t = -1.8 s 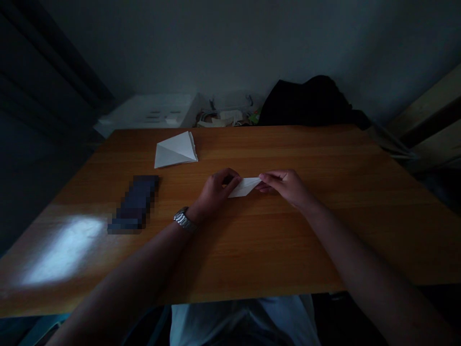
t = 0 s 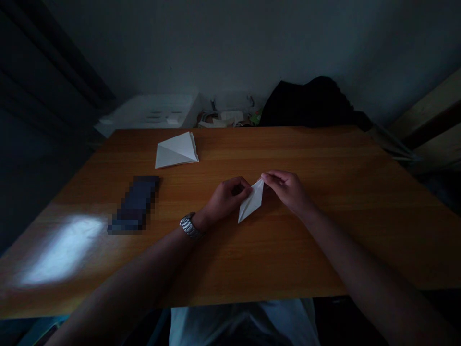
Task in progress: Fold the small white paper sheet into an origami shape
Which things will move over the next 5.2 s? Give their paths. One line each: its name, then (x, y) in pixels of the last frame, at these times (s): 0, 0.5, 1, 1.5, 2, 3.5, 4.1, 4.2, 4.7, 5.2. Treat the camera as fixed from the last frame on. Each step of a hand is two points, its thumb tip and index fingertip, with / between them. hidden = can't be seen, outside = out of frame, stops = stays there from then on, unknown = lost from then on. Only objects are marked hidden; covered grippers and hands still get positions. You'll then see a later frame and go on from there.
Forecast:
small white origami paper: (251, 200) (251, 198) (251, 189) (254, 189) (254, 190) (254, 190) (254, 191) (254, 192) (249, 179) (251, 186)
left hand: (252, 190)/(250, 193) (251, 187)/(250, 191) (245, 181)/(241, 181) (246, 181)/(243, 177) (242, 177)/(242, 178) (238, 173)/(240, 186) (245, 177)/(243, 185) (245, 178)/(243, 185) (234, 170)/(232, 178) (245, 180)/(244, 173)
right hand: (261, 176)/(260, 183) (260, 181)/(257, 182) (253, 190)/(254, 189) (254, 185)/(254, 187) (252, 186)/(251, 189) (252, 187)/(252, 190) (252, 188)/(251, 191) (252, 189)/(252, 192) (255, 185)/(255, 179) (256, 184)/(258, 183)

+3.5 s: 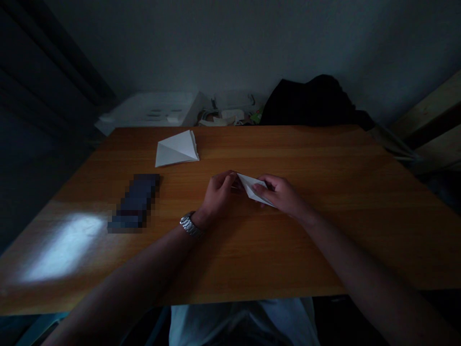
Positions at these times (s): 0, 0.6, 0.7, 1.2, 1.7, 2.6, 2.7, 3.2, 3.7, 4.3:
small white origami paper: (254, 189) (254, 190) (255, 190) (250, 178) (252, 185) stops
left hand: (238, 172)/(241, 185) (246, 176)/(244, 184) (246, 177)/(243, 184) (235, 168)/(233, 176) (246, 179)/(244, 171) (253, 187)/(247, 192) (252, 186)/(246, 192) (247, 188)/(249, 173) (254, 202)/(256, 184) (254, 203)/(255, 180)
right hand: (253, 185)/(252, 189) (252, 187)/(252, 190) (253, 188)/(252, 191) (255, 184)/(256, 177) (257, 183)/(259, 182) (260, 178)/(258, 183) (262, 176)/(259, 183) (263, 173)/(266, 190) (264, 174)/(263, 162) (251, 196)/(251, 174)

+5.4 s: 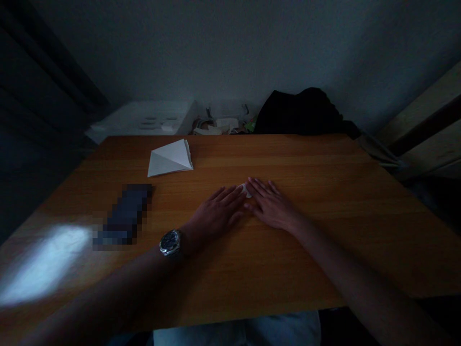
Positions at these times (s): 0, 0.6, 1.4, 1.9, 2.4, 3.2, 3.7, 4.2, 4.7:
small white origami paper: (245, 191) (247, 191) (244, 198) (247, 202) stops
left hand: (242, 213)/(247, 194) (241, 217)/(247, 196) (235, 213)/(241, 207) (237, 214)/(243, 215) (239, 215)/(246, 212) (240, 219)/(247, 215) (239, 218)/(245, 214) (233, 211)/(238, 208) (235, 209)/(239, 205)
right hand: (245, 206)/(245, 183) (261, 193)/(262, 173) (252, 202)/(243, 196) (250, 204)/(251, 203) (250, 202)/(252, 204) (247, 202)/(249, 202) (253, 200)/(246, 195) (255, 205)/(249, 198) (252, 206)/(246, 202)

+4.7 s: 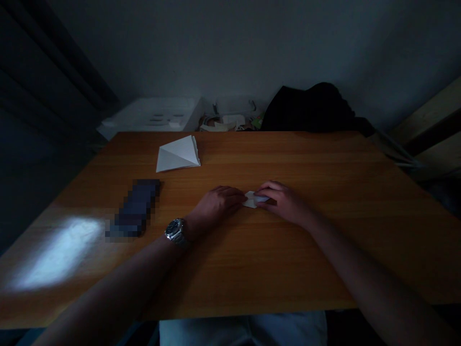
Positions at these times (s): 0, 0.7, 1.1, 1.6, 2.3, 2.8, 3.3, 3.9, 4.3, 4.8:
left hand: (241, 206)/(246, 201) (241, 199)/(245, 195) (235, 194)/(240, 188) (235, 195)/(239, 192) (241, 204)/(246, 198) (241, 202)/(244, 191) (242, 203)/(246, 192) (242, 199)/(243, 195) (240, 203)/(243, 195) (240, 203)/(245, 195)
right hand: (259, 203)/(253, 199) (260, 197)/(256, 198) (261, 194)/(256, 190) (259, 203)/(251, 200) (259, 201)/(252, 196) (256, 209)/(249, 205) (256, 203)/(249, 194) (256, 203)/(249, 195) (255, 202)/(250, 195) (257, 197)/(256, 197)

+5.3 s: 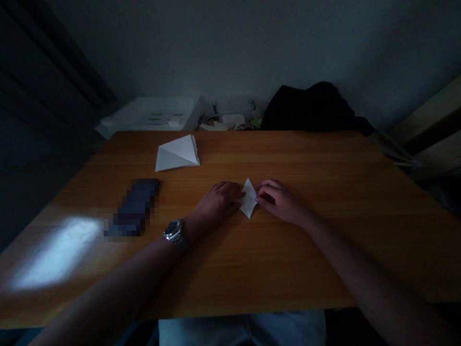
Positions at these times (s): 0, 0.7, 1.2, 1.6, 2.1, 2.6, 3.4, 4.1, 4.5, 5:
left hand: (239, 204)/(247, 195) (242, 208)/(248, 205) (245, 212)/(247, 209) (245, 212)/(245, 210) (244, 210)/(245, 209) (243, 203)/(244, 200) (244, 204)/(245, 204) (243, 201)/(243, 201) (243, 196)/(242, 198) (242, 194)/(241, 193)
right hand: (258, 199)/(258, 200) (257, 205)/(253, 207) (256, 206)/(254, 207) (256, 205)/(253, 206) (256, 204)/(254, 206) (254, 210)/(251, 205) (255, 201)/(250, 205) (254, 198)/(253, 203) (253, 197)/(253, 199) (254, 196)/(252, 196)

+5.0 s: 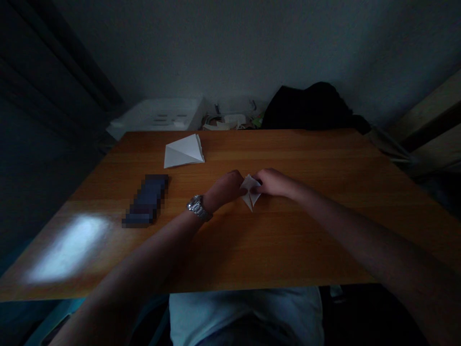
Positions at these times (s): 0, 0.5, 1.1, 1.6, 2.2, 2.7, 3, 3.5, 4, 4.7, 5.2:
left hand: (244, 189)/(242, 188) (244, 191)/(246, 186) (244, 184)/(242, 178) (244, 188)/(245, 180) (244, 193)/(244, 187) (245, 190)/(248, 184) (248, 187)/(248, 185) (246, 188)/(244, 188) (245, 189)/(247, 188) (249, 188)/(250, 187) (248, 187)/(251, 185)
right hand: (255, 190)/(253, 191) (253, 192)/(248, 187) (250, 196)/(253, 190) (254, 201)/(255, 195) (259, 194)/(255, 191) (255, 188)/(252, 186) (254, 186)/(250, 184) (252, 189)/(249, 191) (254, 188)/(250, 187) stops

